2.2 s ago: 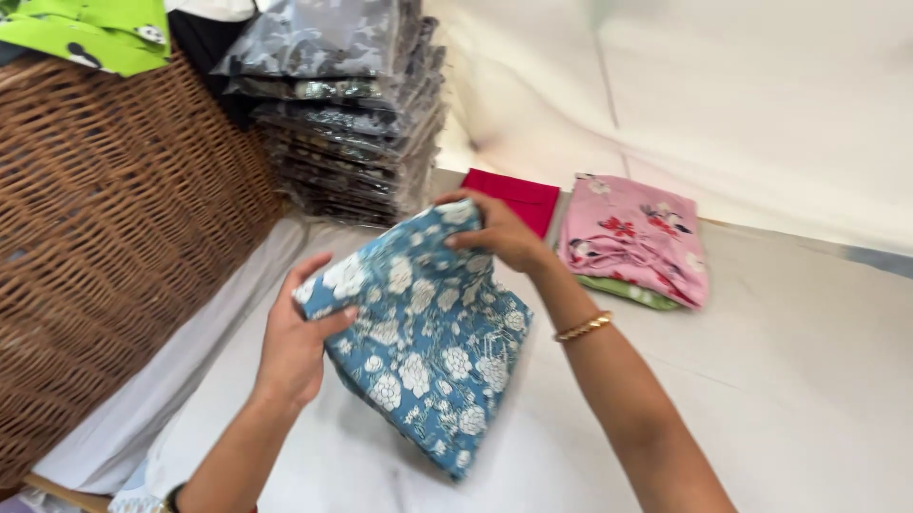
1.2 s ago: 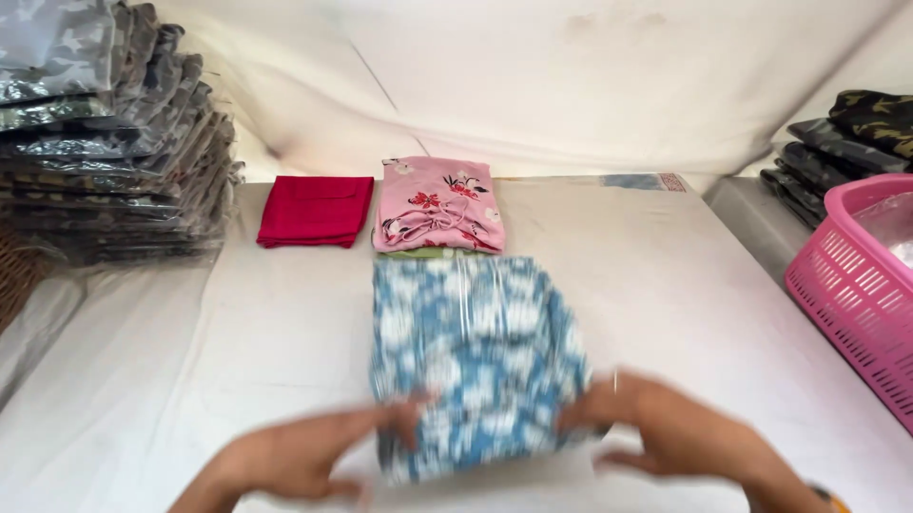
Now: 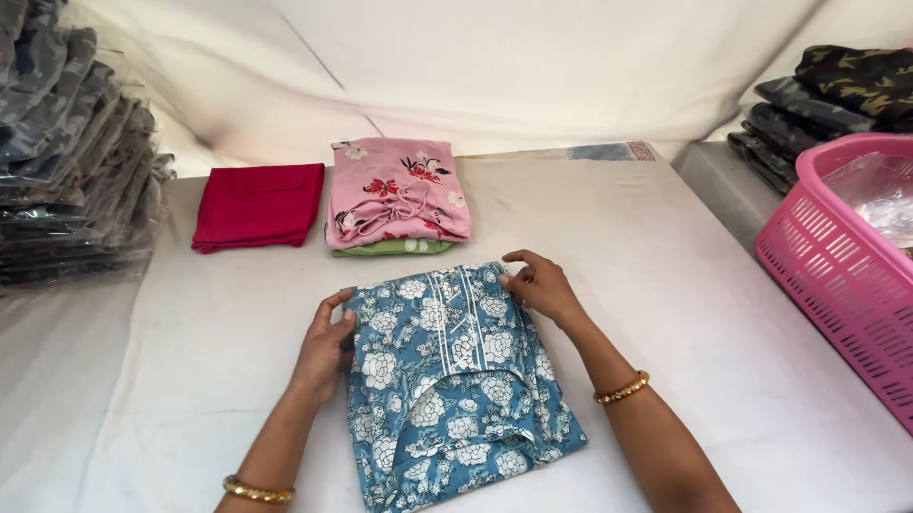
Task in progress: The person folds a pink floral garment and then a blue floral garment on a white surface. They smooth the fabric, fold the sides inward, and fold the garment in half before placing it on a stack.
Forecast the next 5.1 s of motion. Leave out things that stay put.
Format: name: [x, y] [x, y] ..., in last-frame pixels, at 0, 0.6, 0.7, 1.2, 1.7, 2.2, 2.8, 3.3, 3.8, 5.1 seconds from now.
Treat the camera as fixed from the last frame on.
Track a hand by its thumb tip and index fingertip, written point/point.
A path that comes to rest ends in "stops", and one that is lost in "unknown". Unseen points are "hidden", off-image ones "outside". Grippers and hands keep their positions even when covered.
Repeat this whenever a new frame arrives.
blue floral garment: [454, 382] [451, 374] [458, 366] [449, 366] [452, 367] [452, 372] [450, 356] [452, 358] [456, 362] [445, 377]
left hand: [354, 311]/[354, 294] [353, 329]/[336, 292] [346, 336]/[332, 300] [355, 350]/[344, 332] [397, 380]/[363, 337] [407, 387]/[381, 349] [506, 378]/[528, 363] [515, 378]/[524, 382] [517, 419]/[528, 407] [337, 298]/[326, 286]
right hand: [502, 283]/[503, 266] [498, 334]/[497, 289] [501, 343]/[504, 285] [518, 353]/[509, 325] [537, 389]/[513, 320] [518, 364]/[520, 316] [538, 351]/[530, 310] [530, 358]/[525, 324] [532, 363]/[527, 329] [486, 266]/[485, 253]

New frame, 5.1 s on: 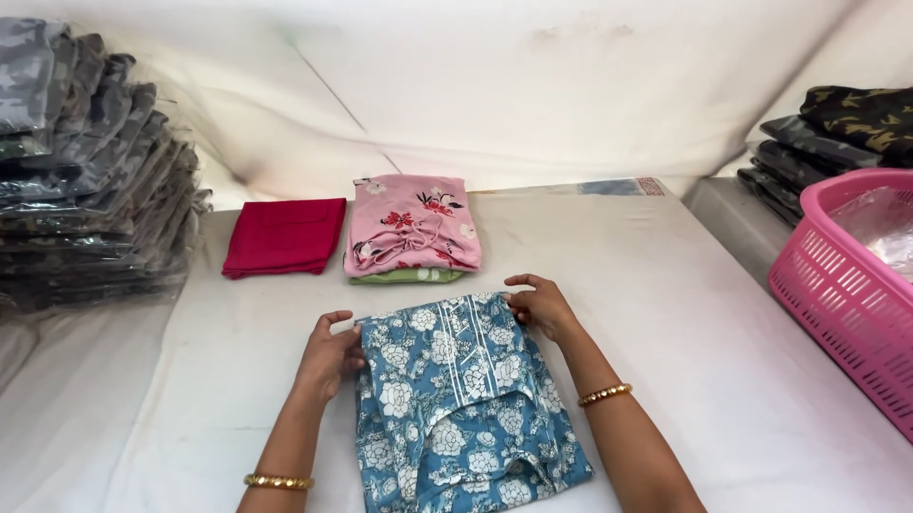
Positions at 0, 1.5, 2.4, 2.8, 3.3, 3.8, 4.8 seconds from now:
blue floral garment: [461, 406] [458, 403] [455, 402] [454, 399] [458, 402] [457, 387] [454, 396]
left hand: [357, 321]/[347, 309] [375, 338]/[354, 303] [374, 374]/[357, 342] [384, 385]/[359, 335] [389, 415]/[355, 363] [389, 440]/[350, 379] [425, 359]/[424, 316]
right hand: [505, 295]/[504, 282] [505, 327]/[500, 286] [522, 333]/[528, 313] [526, 353]/[531, 316] [542, 373]/[546, 325] [547, 402]/[545, 350] [484, 360]/[479, 309]

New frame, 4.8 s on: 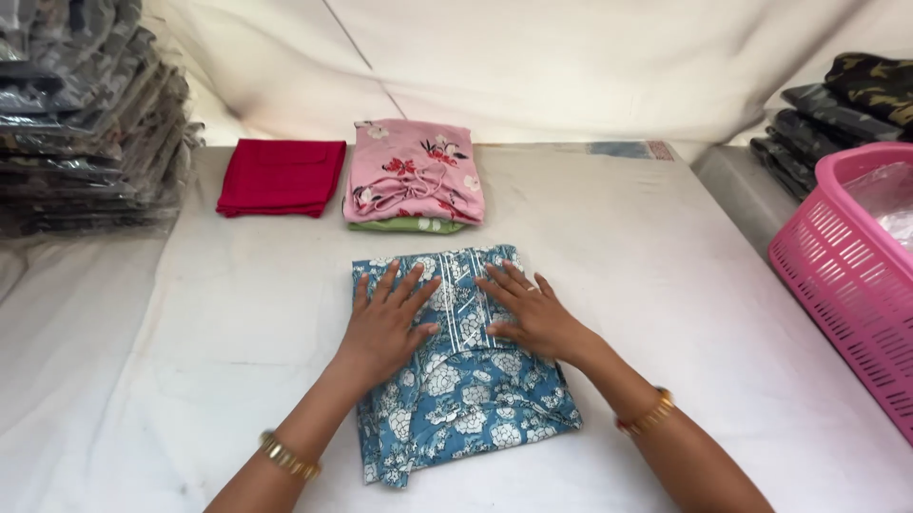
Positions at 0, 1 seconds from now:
left hand: [430, 324]/[430, 280] [385, 469]/[424, 428]
right hand: [490, 327]/[487, 276] [592, 420]/[566, 412]

